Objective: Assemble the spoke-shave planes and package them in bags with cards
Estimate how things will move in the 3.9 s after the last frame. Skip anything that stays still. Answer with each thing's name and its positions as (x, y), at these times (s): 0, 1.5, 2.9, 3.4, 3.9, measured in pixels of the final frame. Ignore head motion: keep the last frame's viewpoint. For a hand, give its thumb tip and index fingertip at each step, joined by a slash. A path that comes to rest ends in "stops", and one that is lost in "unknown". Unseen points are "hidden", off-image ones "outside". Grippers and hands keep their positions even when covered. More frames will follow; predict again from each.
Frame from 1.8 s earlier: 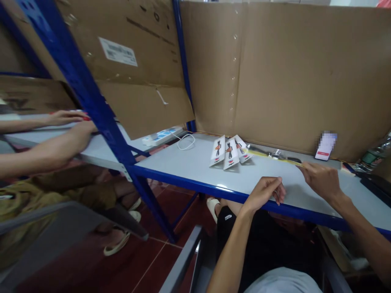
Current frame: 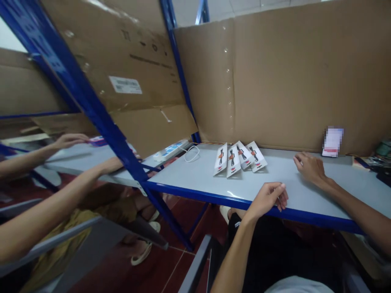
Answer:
left hand: (289, 185)/(287, 201) (286, 166)/(283, 161) (286, 166)/(282, 165) (286, 166)/(283, 164) (286, 166)/(283, 161)

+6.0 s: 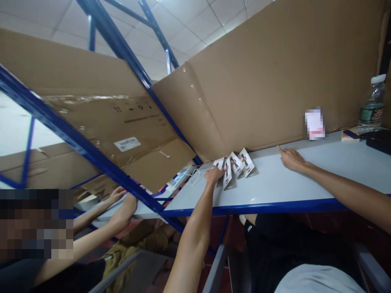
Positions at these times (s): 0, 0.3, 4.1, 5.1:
printed card in clear sleeve: (218, 167) (215, 165) (265, 152) (264, 152)
left hand: (226, 168)/(217, 168) (222, 166)/(216, 167) (263, 147)/(267, 149) (260, 146)/(266, 147)
right hand: (282, 157)/(278, 147) (281, 152)/(279, 148) (282, 159)/(283, 158) (282, 158)/(283, 158)

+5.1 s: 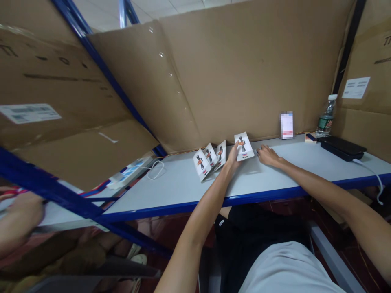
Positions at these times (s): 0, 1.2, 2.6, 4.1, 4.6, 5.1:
printed card in clear sleeve: (244, 146) (241, 144) (236, 144) (239, 152) (241, 153) (265, 172)
left hand: (239, 140)/(245, 142) (233, 139)/(247, 138) (227, 140)/(241, 139) unknown
right hand: (258, 153)/(258, 154) (260, 153)/(260, 154) (249, 150)/(245, 150) (252, 163)/(248, 160) (254, 165)/(254, 166) (289, 193)/(296, 198)

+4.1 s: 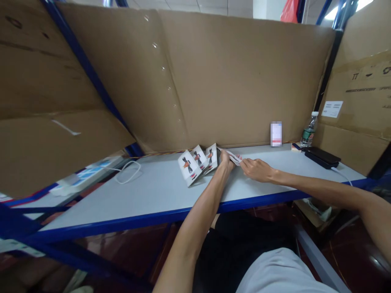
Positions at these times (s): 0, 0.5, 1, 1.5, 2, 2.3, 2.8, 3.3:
printed card in clear sleeve: (232, 156) (233, 157) (258, 176) (303, 164) (293, 163) stops
black metal spokeshave: hidden hidden hidden (229, 156) (231, 155) (235, 156) (241, 157) (243, 160)
right hand: (246, 167)/(241, 164) (247, 169)/(246, 171) (283, 197)/(288, 201) (312, 175)/(305, 167) (300, 170)/(291, 167) (242, 148)/(237, 148) (245, 144)/(238, 152) (243, 147)/(238, 152)

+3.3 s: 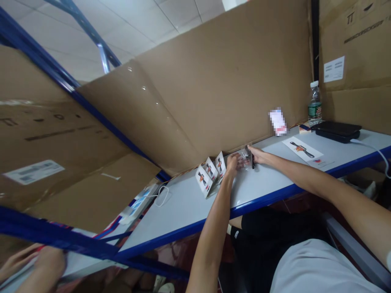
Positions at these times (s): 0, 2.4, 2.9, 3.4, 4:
small clear plastic bag: (243, 159) (275, 152) stops
left hand: (241, 154)/(240, 153) (250, 152)/(250, 150) (258, 152)/(259, 152) (244, 148)/(242, 144) (244, 151)/(254, 156)

